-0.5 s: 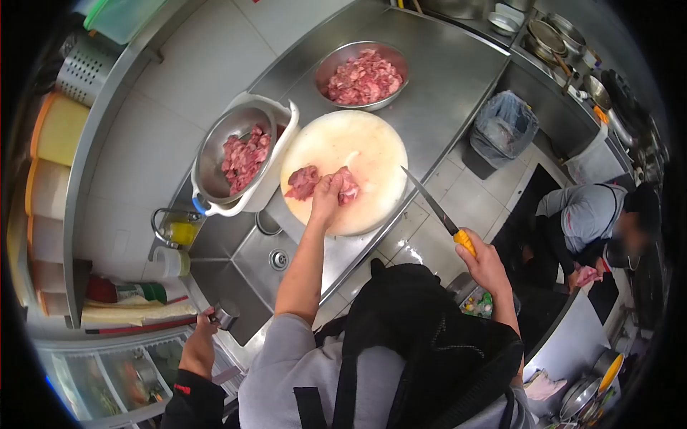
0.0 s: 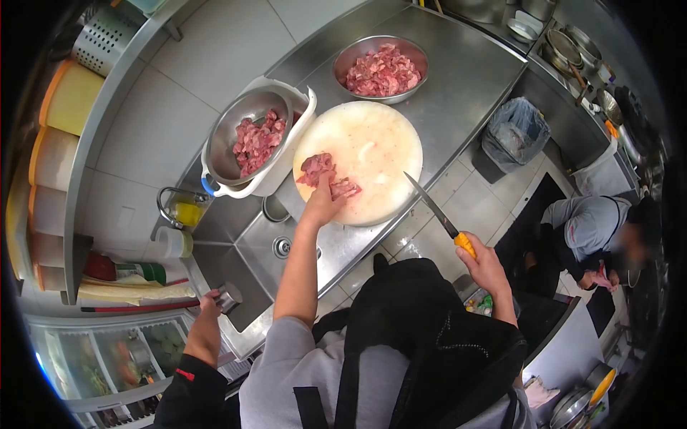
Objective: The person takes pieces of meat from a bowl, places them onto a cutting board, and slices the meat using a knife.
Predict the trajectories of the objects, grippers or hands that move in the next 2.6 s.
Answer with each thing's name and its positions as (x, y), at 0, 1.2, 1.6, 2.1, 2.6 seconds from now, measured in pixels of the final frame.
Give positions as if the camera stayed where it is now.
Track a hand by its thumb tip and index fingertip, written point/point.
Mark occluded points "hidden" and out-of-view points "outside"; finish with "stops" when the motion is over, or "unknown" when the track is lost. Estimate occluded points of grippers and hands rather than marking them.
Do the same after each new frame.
knife with yellow handle: hidden (435, 200) (412, 215) (413, 229) (403, 207)
piece of raw red meat: (343, 190) (383, 184) stops
left hand: (346, 195)/(332, 178) (369, 188)/(372, 191) (373, 197)/(366, 191) stops

